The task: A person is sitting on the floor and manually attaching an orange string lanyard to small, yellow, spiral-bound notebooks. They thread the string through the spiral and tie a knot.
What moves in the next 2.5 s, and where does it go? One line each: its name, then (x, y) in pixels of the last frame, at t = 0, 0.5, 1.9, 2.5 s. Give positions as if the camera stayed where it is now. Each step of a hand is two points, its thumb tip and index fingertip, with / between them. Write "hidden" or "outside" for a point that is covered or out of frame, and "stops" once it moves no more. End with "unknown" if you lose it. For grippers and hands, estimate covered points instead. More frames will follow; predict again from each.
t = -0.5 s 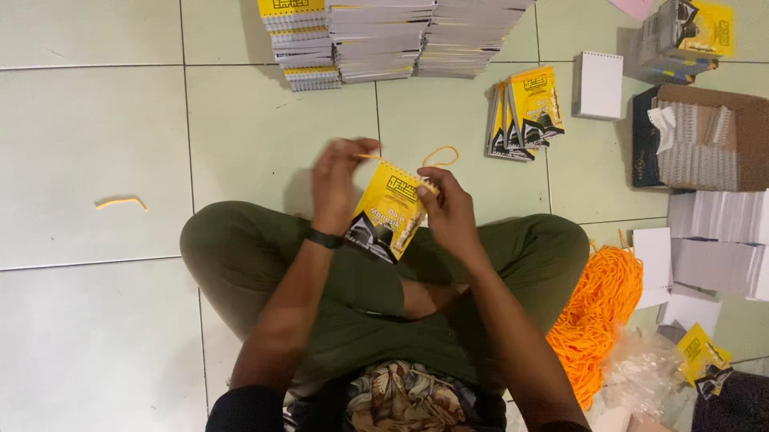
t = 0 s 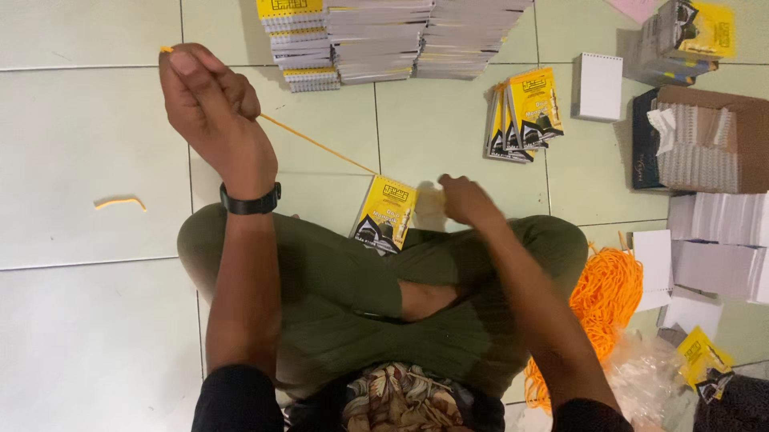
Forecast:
orange string lanyard: (330, 151) (351, 154) (400, 178) (392, 169)
left hand: (179, 63)/(220, 82) (234, 61)/(265, 83) (395, 156)/(403, 157) (387, 148)/(393, 147)
right hand: (454, 208)/(440, 188) (503, 183)/(489, 186) (414, 192)/(412, 196) (426, 212)/(428, 216)

